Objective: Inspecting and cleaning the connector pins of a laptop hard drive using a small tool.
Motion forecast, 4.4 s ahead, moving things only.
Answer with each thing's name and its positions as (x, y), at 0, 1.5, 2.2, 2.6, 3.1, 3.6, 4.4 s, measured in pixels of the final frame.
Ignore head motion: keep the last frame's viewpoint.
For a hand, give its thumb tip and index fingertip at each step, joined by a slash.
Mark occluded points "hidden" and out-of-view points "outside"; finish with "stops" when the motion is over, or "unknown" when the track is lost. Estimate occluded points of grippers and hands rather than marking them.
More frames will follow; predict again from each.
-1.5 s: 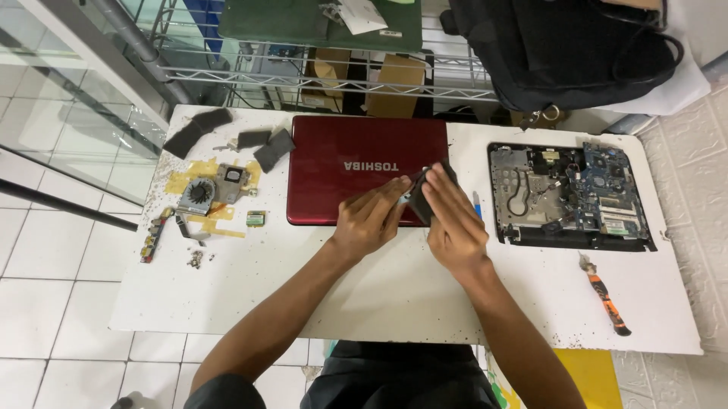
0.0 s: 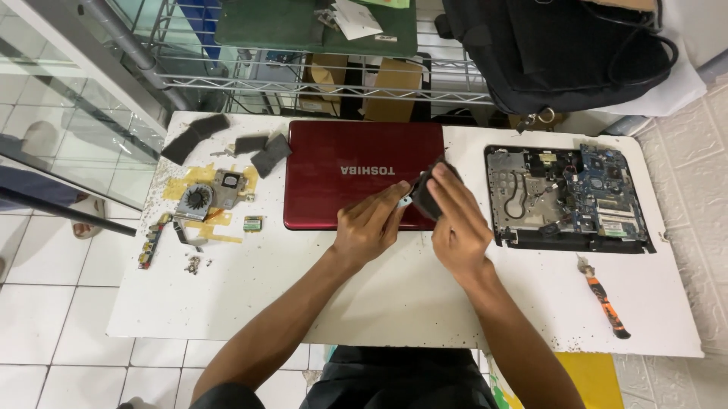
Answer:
laptop hard drive in silver bracket: (406, 201) (401, 208) (401, 228) (393, 233) (394, 223) (390, 229) (386, 226)
black foam pad: (431, 193) (425, 197) (433, 222) (412, 220) (419, 206) (412, 215) (402, 225)
left hand: (407, 200)/(409, 192) (415, 215)/(411, 198) (415, 220)/(418, 205) (416, 217)/(423, 199) (410, 214)/(413, 193) (410, 216)/(415, 191) (414, 218)/(408, 204)
right hand: (443, 193)/(429, 180) (437, 201)/(415, 194) (428, 213)/(412, 212) (422, 221)/(412, 213) (426, 209)/(409, 207) (420, 211)/(407, 212) (411, 226)/(403, 221)

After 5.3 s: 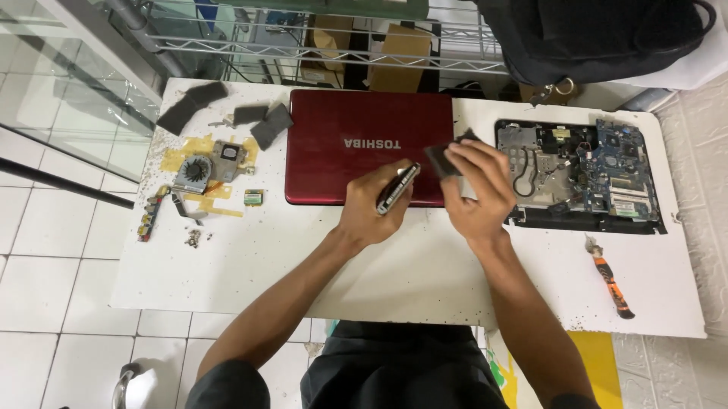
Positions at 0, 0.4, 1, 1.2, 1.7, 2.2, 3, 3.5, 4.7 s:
laptop hard drive in silver bracket: (397, 189) (381, 192) (395, 202) (394, 203) (385, 209) (385, 187) stops
black foam pad: (449, 156) (446, 174) (443, 162) (437, 165) (410, 171) (395, 201) (390, 197) (404, 188) (386, 207)
left hand: (410, 188)/(419, 169) (367, 154)/(395, 172) (390, 154)/(403, 169) (392, 153)/(400, 162) (396, 154)/(406, 188) (381, 149)/(397, 176) (374, 143)/(393, 169) (373, 143)/(387, 173) (371, 143)/(384, 174)
right hand: (456, 170)/(445, 160) (451, 181)/(441, 168) (452, 176)/(429, 169) (451, 174)/(424, 170) (430, 172)/(406, 167) (399, 197)/(383, 198) (399, 203)/(384, 204) (411, 196)/(392, 193) (400, 215)/(386, 211)

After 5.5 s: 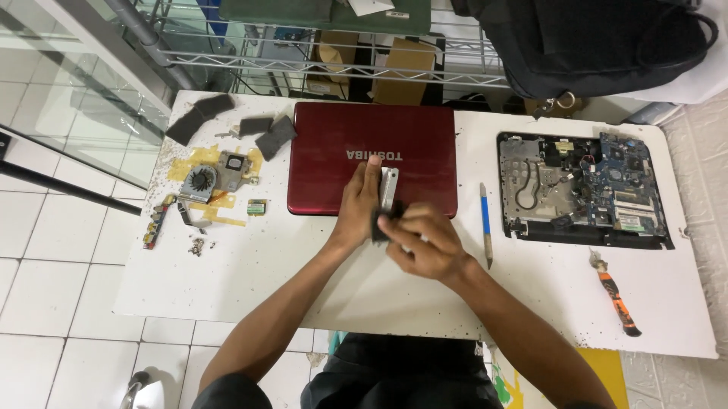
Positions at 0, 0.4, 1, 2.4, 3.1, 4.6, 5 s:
black foam pad: (384, 224) (395, 220) (387, 210) (398, 230) (388, 239) (393, 216) (418, 199)
left hand: (372, 156)/(385, 185) (373, 157)/(387, 184) (374, 155)/(389, 184) (359, 150)/(382, 166) (362, 152)/(374, 163) (375, 161)/(392, 190) (396, 166)/(393, 179)
right hand: (405, 225)/(381, 222) (413, 217)/(392, 208) (404, 219)/(387, 213) (402, 228)/(386, 230) (386, 233)/(381, 228) (398, 213)/(385, 216) (426, 195)/(411, 192)

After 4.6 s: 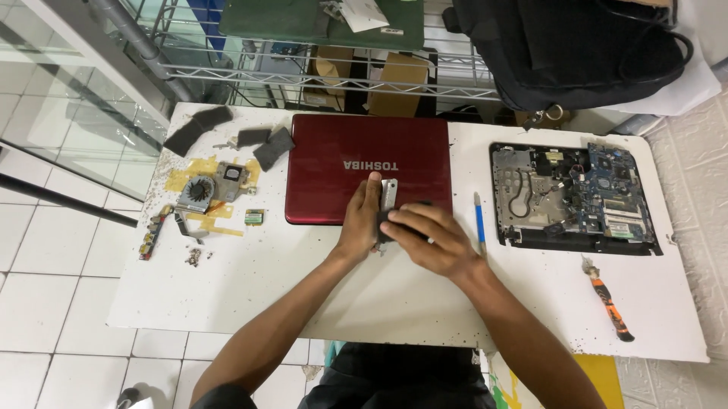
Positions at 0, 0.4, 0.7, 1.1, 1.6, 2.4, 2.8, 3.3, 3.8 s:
laptop hard drive in silver bracket: (386, 208) (391, 222) (393, 224) (392, 225) (393, 226) (393, 227) (393, 226) stops
black foam pad: (392, 226) (417, 209) (420, 213) (420, 215) (419, 216) (422, 217) (420, 217) (437, 195) (426, 196)
left hand: (374, 172)/(391, 201) (395, 177)/(391, 190) (398, 180)/(388, 189) (394, 181)/(395, 191) (394, 181)/(392, 191) (392, 183)/(394, 198) (396, 181)/(388, 187) (384, 182)/(395, 201) (380, 177)/(383, 206)
right hand: (398, 223)/(385, 226) (425, 205)/(410, 202) (424, 207)/(412, 206) (422, 207)/(412, 207) (422, 208)/(411, 208) (422, 208)/(410, 208) (420, 208)/(409, 208) (436, 198)/(417, 199) (426, 200)/(412, 198)

